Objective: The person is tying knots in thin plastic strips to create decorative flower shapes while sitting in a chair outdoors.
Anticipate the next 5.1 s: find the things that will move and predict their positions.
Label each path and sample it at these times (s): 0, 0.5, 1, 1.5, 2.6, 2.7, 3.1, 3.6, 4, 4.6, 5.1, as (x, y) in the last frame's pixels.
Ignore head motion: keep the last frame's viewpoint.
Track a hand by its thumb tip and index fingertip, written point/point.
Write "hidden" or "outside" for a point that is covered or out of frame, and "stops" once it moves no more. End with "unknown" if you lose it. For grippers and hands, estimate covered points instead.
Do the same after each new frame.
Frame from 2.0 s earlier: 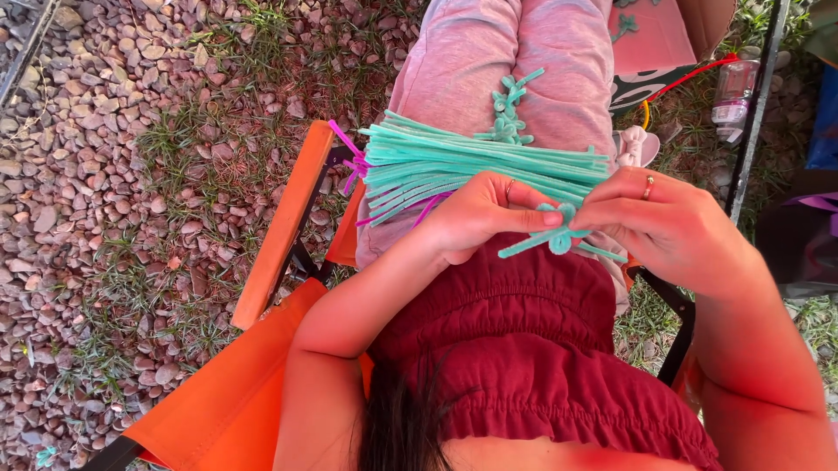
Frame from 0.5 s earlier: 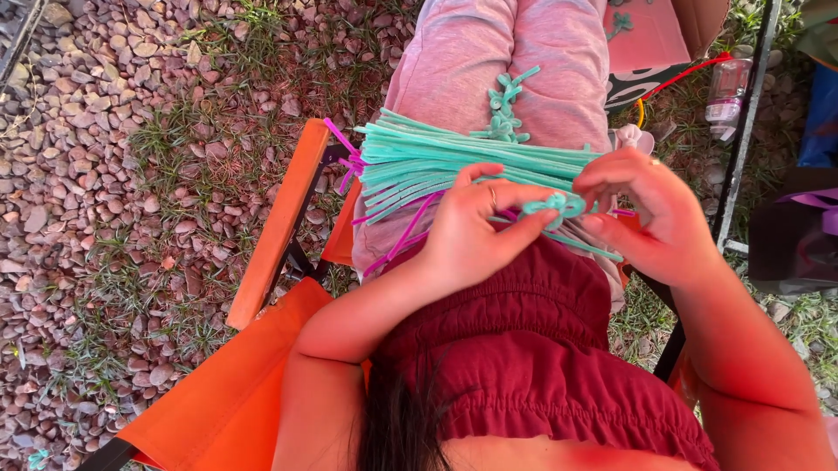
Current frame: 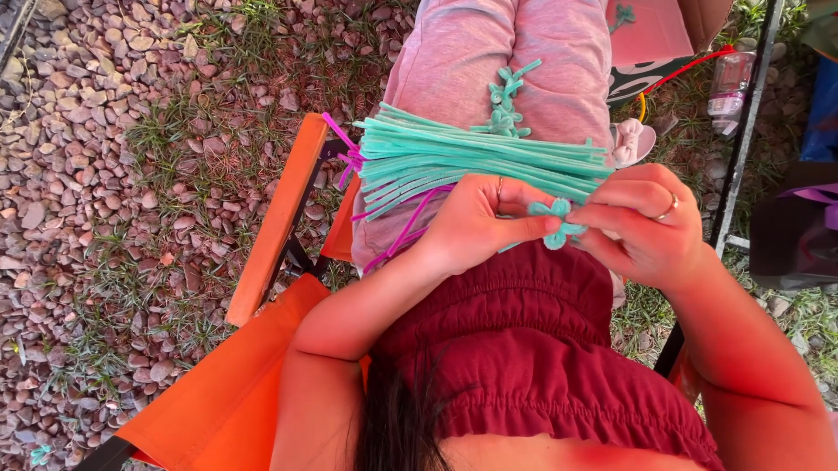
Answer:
teal pipe cleaner flower: (558, 222) (567, 209) (557, 217) (562, 201) (565, 216) (559, 197) (542, 172) (552, 193) (556, 199) (558, 218) (551, 228)
left hand: (557, 229)/(564, 209) (548, 219)/(568, 215) (557, 220)/(557, 203) (551, 209)/(562, 201) (566, 223)/(572, 197) (563, 209)/(563, 186) (539, 179)/(533, 161) (547, 195)/(545, 179) (546, 202)/(551, 197) (549, 219)/(558, 205) (545, 231)/(555, 206)
right hand: (577, 222)/(568, 219) (581, 211)/(586, 221) (576, 222)/(570, 212) (590, 203)/(591, 199) (581, 222)/(579, 202) (579, 225)/(586, 181) (535, 204)/(557, 178) (562, 186)/(567, 190) (588, 195)/(576, 202) (574, 215)/(573, 222) (555, 230)/(566, 223)

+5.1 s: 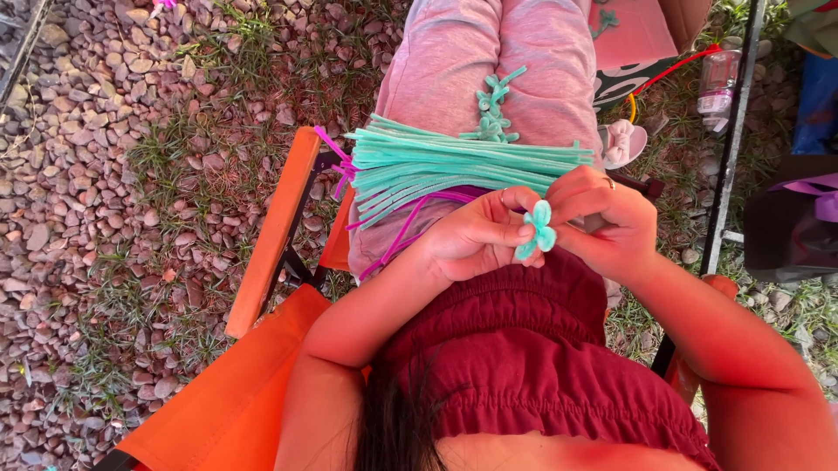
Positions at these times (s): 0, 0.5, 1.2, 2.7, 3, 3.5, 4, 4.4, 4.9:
teal pipe cleaner flower: (538, 230) (546, 234) (546, 232) (540, 195) (538, 194) (541, 191) (540, 210) (536, 192) (546, 210)
left hand: (533, 233)/(542, 208) (539, 237)/(549, 209) (544, 245)/(549, 227) (543, 203)/(538, 180) (538, 201)/(532, 183) (521, 187)/(536, 160) (530, 205)/(532, 207) (523, 192)/(525, 195) (534, 210)/(540, 212)
right hand: (541, 232)/(552, 225) (552, 242)/(554, 229) (552, 232)/(549, 234) (546, 195)/(552, 194) (556, 187)/(551, 181) (563, 184)/(571, 193) (562, 198)/(567, 206) (550, 205)/(544, 214) (555, 222)/(562, 223)

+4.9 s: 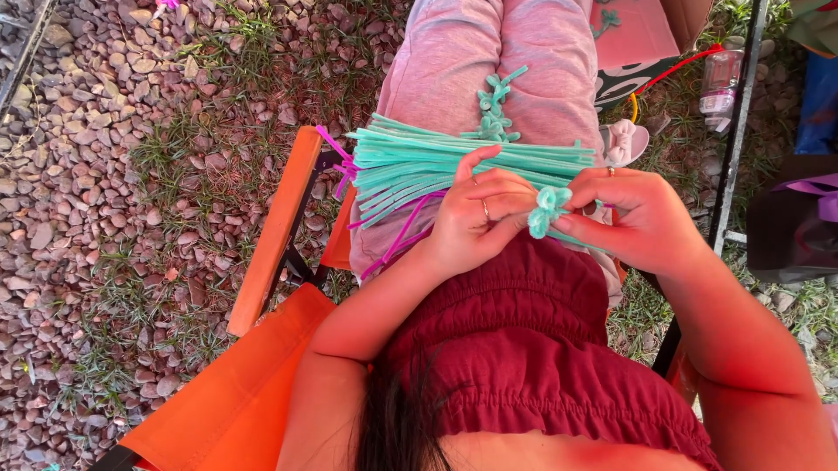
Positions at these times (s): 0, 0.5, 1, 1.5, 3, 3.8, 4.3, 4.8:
teal pipe cleaner flower: (547, 209) (530, 190) (536, 205) (534, 202) (494, 98) (494, 107) stops
long teal pipe cleaner: hidden hidden hidden hidden hidden (529, 167) (484, 156) (453, 162)
left hand: (535, 208)/(542, 211) (523, 193)/(522, 200) (530, 206)/(529, 211) (529, 206)/(530, 199) (497, 83)/(506, 91) (521, 180)/(519, 163) (479, 163)/(479, 168) (470, 164)/(475, 152)
right hand: (557, 221)/(563, 222) (558, 203)/(548, 210) (535, 222)/(547, 228) (549, 223)/(557, 225) (536, 190)/(544, 177) (548, 175)/(556, 163) (545, 177)/(548, 163) (544, 165)/(547, 155)

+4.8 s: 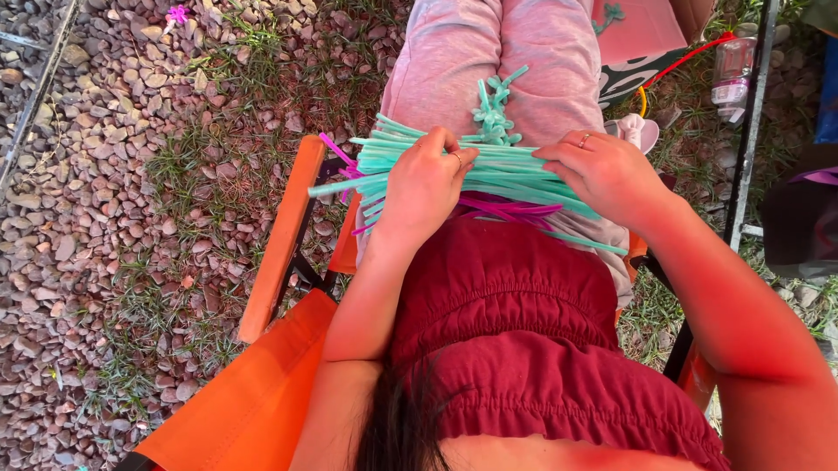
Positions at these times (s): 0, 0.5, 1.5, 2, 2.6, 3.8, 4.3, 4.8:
long teal pipe cleaner: (452, 167) (511, 171) (530, 182) (544, 175) (541, 178) (537, 224) (529, 198) (541, 190)
left hand: (468, 169)/(473, 157) (513, 178)/(510, 175) (531, 182)/(534, 173) (550, 200)/(536, 171) (534, 189)/(529, 182) (534, 226)/(533, 225) (522, 199)/(512, 216) (535, 200)/(523, 217)
right hand: (543, 167)/(545, 157) (541, 167)/(548, 168) (558, 178)/(559, 173) (555, 182)/(558, 176) (548, 186)/(553, 180) (553, 210)/(553, 209) (544, 194)/(547, 199) (545, 187)/(549, 188)

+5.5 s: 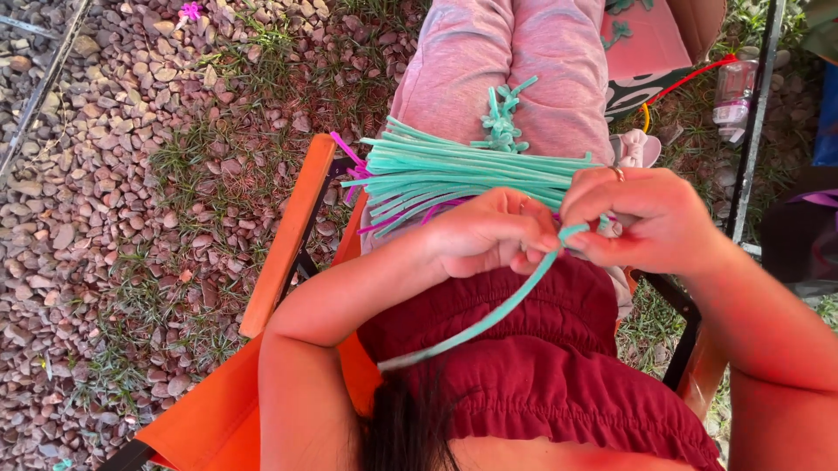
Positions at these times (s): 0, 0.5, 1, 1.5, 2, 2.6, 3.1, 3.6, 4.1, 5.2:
long teal pipe cleaner: (546, 262) (562, 199) (554, 148) (541, 88) (544, 114) (553, 134) (550, 114) (521, 124) (519, 139) (527, 185)
left hand: (556, 245)/(545, 247) (568, 174)/(555, 176) (554, 128)/(547, 139) (515, 106)/(518, 50) (516, 123)/(526, 104) (515, 150)/(525, 136) (526, 155)/(534, 139) (517, 146)/(511, 139) (508, 155)/(500, 142) (535, 188)/(514, 186)
right hand: (568, 231)/(571, 230) (572, 156)/(577, 152) (557, 112)/(562, 101) (551, 104)/(562, 96) (555, 112)/(553, 112) (570, 127)/(570, 131) (569, 109)/(577, 114) (533, 133)/(537, 133) (551, 154)/(544, 137) (545, 151)/(562, 168)

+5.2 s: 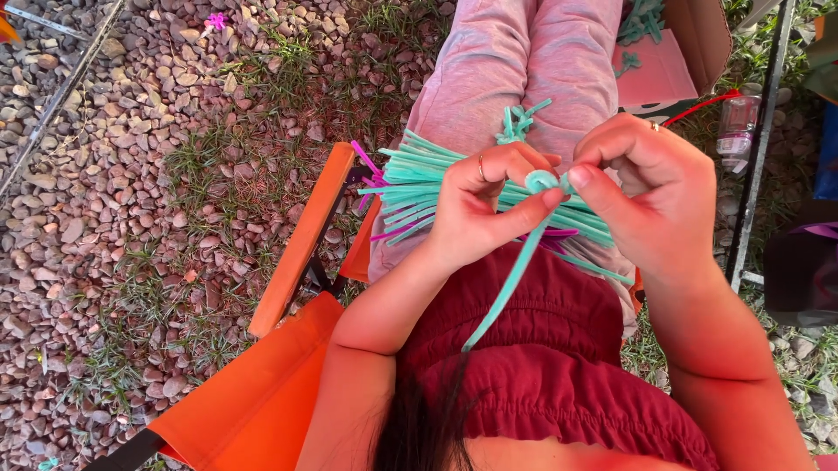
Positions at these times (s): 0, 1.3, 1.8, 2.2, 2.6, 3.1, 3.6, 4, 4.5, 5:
long teal pipe cleaner: (550, 194) (538, 212) (534, 217) (552, 231) (537, 220) (540, 245) (533, 183) (559, 167) (536, 161) (528, 129)
left hand: (558, 196)/(538, 194) (539, 222)/(528, 220) (536, 224)/(526, 225) (542, 214)/(533, 230) (535, 232)/(522, 231) (543, 259)/(534, 252) (546, 205)/(537, 196) (463, 187)/(507, 128) (524, 171)/(516, 173) (479, 136)/(474, 137)
right hand: (569, 163)/(584, 179) (569, 213)/(565, 188) (562, 208)/(551, 219) (564, 207)/(569, 211) (560, 230)/(557, 200) (570, 244)/(558, 236) (556, 230)/(541, 172) (573, 169)/(573, 163) (545, 166)/(555, 168) (529, 173)/(523, 159)

